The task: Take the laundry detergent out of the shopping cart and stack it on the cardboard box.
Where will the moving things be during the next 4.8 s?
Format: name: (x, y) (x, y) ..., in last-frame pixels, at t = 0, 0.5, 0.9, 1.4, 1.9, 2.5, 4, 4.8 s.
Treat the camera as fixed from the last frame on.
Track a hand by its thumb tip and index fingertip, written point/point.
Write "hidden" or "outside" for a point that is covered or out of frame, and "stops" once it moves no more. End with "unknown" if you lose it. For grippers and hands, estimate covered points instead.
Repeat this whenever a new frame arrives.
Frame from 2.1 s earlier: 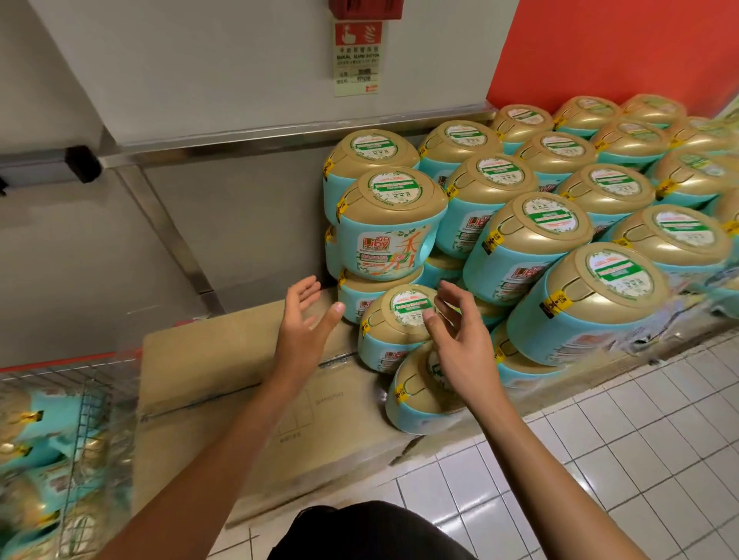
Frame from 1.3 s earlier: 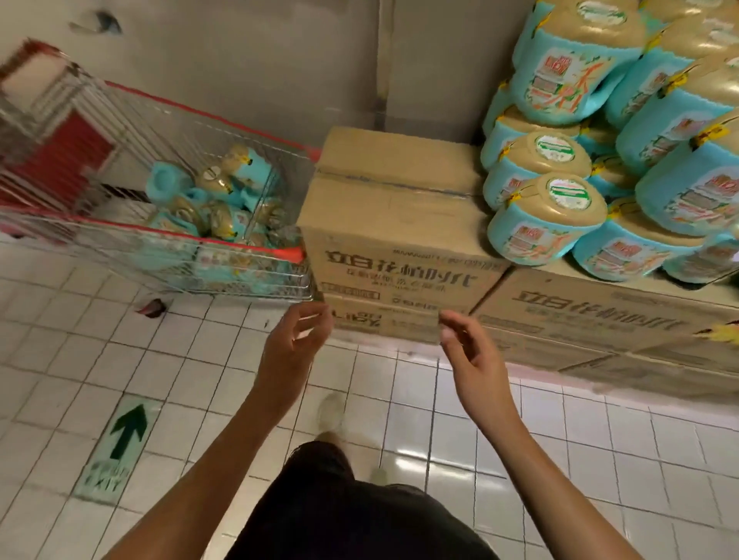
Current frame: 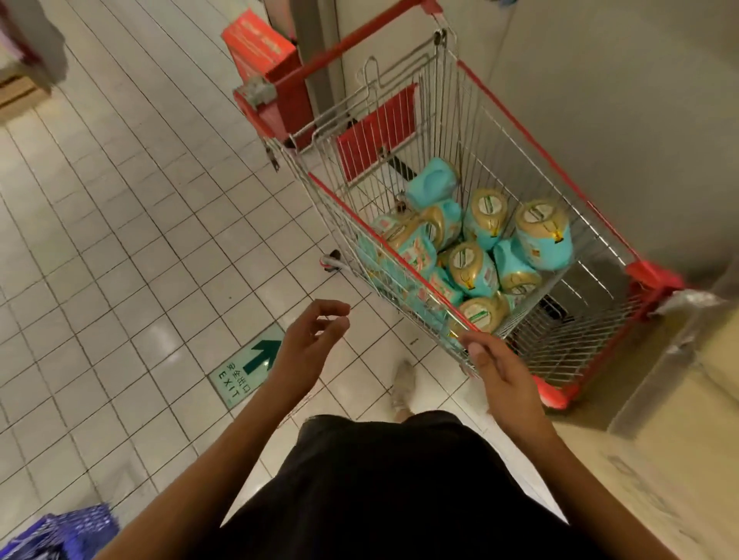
teal detergent jug with gold lid: (412, 251) (412, 251) (412, 251) (406, 249) (404, 263) (424, 234) (470, 319) outside
left hand: (344, 320)/(349, 312) (352, 219)/(355, 223) (393, 184)/(391, 183) (393, 236)/(390, 228) (406, 253)/(379, 238) (422, 190)/(410, 209) (495, 238)/(496, 278) outside
right hand: (472, 348)/(459, 335) (464, 204)/(451, 205) (453, 184)/(446, 192) (432, 211)/(428, 221) (422, 224)/(425, 233) (457, 192)/(435, 221) (531, 355)/(510, 334) outside

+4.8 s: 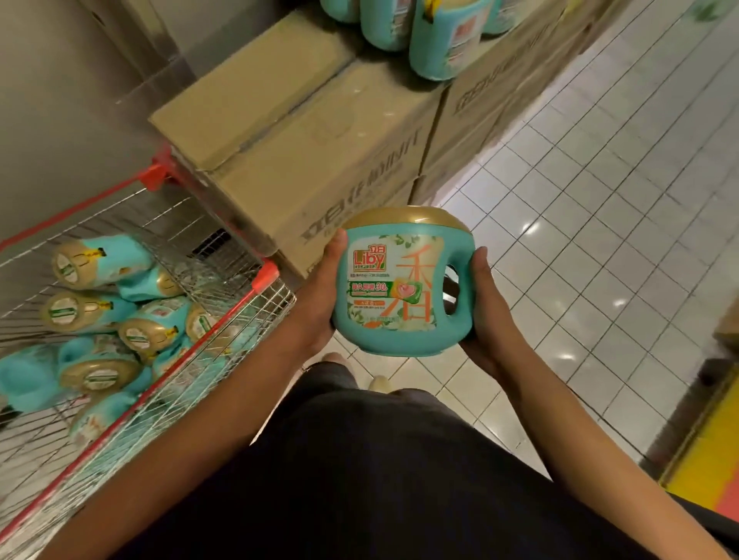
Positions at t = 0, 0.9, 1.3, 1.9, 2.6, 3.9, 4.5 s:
teal detergent jug with gold lid: (405, 281) outside outside outside outside hidden hidden
left hand: (341, 235)/(379, 250) outside outside outside outside outside/(89, 534) outside
right hand: (475, 251)/(439, 250) outside outside outside outside (160, 356)/(115, 358) outside

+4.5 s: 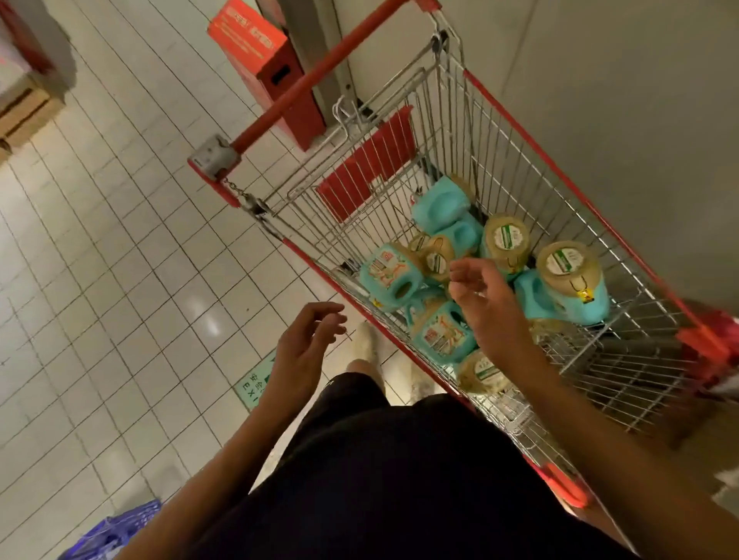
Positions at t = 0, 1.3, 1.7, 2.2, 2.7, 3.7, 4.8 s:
teal detergent jug with gold lid: (393, 276) (392, 278) (397, 285) (419, 237) (451, 261) outside outside
left hand: (330, 313)/(342, 308) (389, 248)/(389, 271) (391, 246)/(381, 265) (403, 178)/(421, 212) (442, 175)/(454, 215) outside outside
right hand: (452, 285)/(451, 269) (426, 267)/(420, 275) (438, 273)/(425, 279) (471, 235)/(440, 240) (524, 292)/(488, 270) outside outside

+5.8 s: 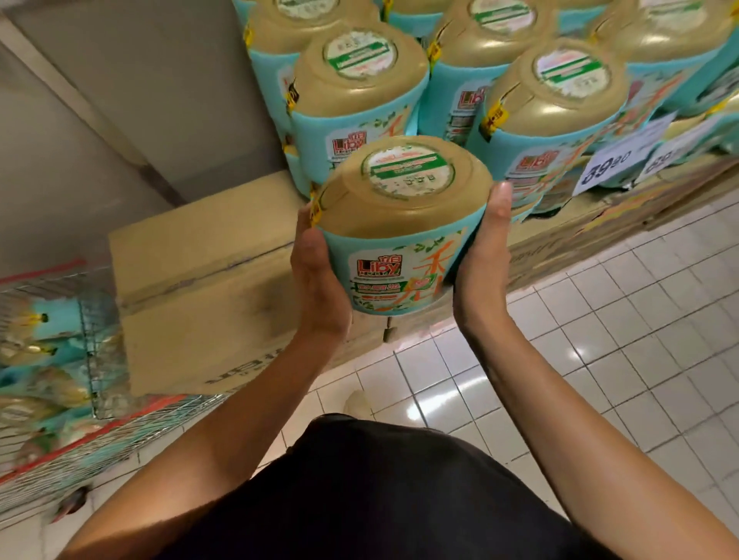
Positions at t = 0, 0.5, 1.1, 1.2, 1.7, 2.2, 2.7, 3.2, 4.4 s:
teal detergent jug with gold lid: (402, 226) (412, 203) (424, 185) (421, 182) (378, 165) (378, 165) hidden hidden hidden
left hand: (319, 216)/(340, 210) (330, 199)/(343, 166) (343, 212)/(343, 181) (334, 215)/(336, 193) (308, 376)/(320, 357) outside outside outside outside
right hand: (498, 187)/(453, 178) (439, 192)/(460, 171) (392, 240)/(454, 204) (398, 246)/(452, 210) (434, 344)/(435, 308) (375, 544)/(361, 545) outside outside outside

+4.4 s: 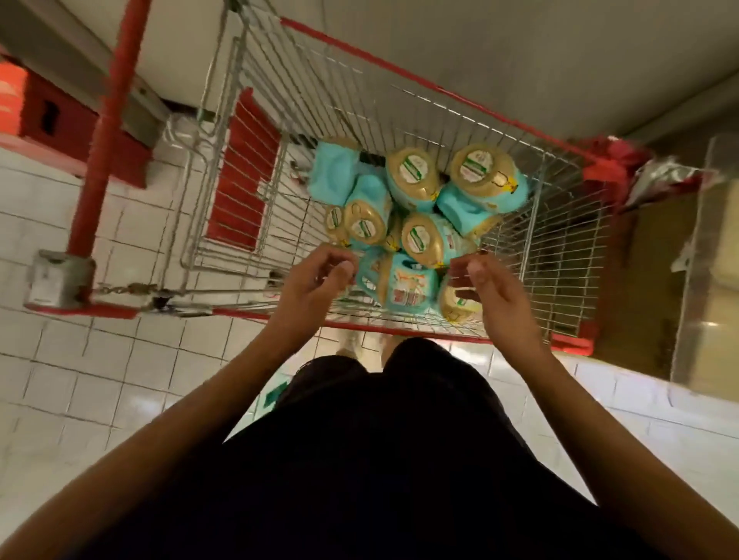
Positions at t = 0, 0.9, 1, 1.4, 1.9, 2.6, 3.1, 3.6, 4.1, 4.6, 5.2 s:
teal detergent jug with gold lid: (488, 178) (482, 175) (479, 178) (456, 187) (421, 221) (414, 279) (523, 366) (666, 492) outside outside outside
left hand: (347, 266)/(354, 268) (490, 164)/(477, 183) (487, 157)/(476, 177) (444, 156)/(448, 176) (402, 176)/(426, 191) (360, 210)/(411, 233) (536, 314)/(541, 330) (737, 473)/(706, 477) outside outside outside
right hand: (473, 265)/(454, 269) (502, 148)/(493, 162) (499, 155)/(493, 169) (484, 167)/(471, 194) (465, 194)/(441, 227) (475, 279)/(432, 280) (601, 410)/(548, 379) outside/(681, 514) outside outside outside

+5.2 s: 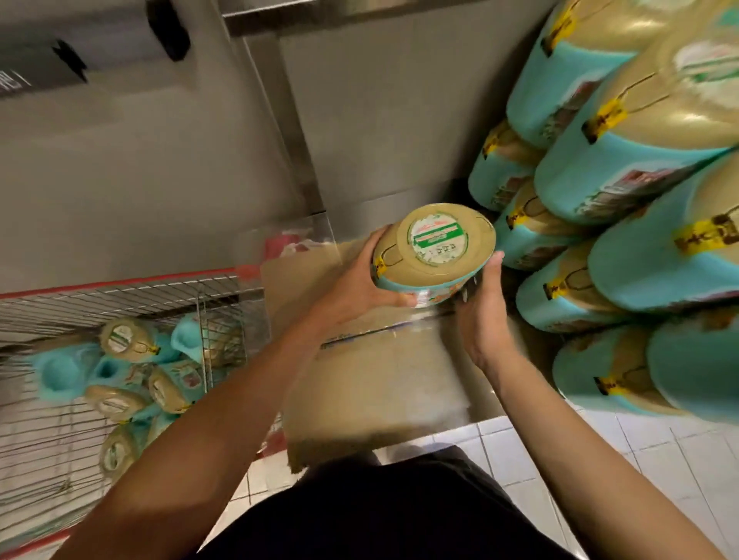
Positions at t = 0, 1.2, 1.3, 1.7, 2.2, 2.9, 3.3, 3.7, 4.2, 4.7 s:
teal detergent jug with gold lid: (434, 253) (429, 189) stops
teal detergent jug with gold lid: (202, 338) (202, 338) (202, 338) (202, 338) (202, 338) (202, 338) (202, 338) (200, 334) (151, 375) (81, 419)
left hand: (417, 308)/(393, 238) (377, 245)/(353, 221) (342, 272)/(326, 251) (97, 503)/(89, 495) outside (28, 461)/(34, 452) (104, 403)/(105, 397) (91, 411)/(102, 410) (75, 365)/(97, 367) outside/(52, 402)
right hand: (495, 258)/(461, 245) (449, 219)/(430, 220) (421, 248)/(410, 252) (236, 402)/(223, 410) (58, 525)/(60, 530) (136, 358)/(128, 371) (173, 341)/(183, 353) (163, 352)/(174, 348) (144, 398)/(150, 394) (79, 424)/(84, 414)

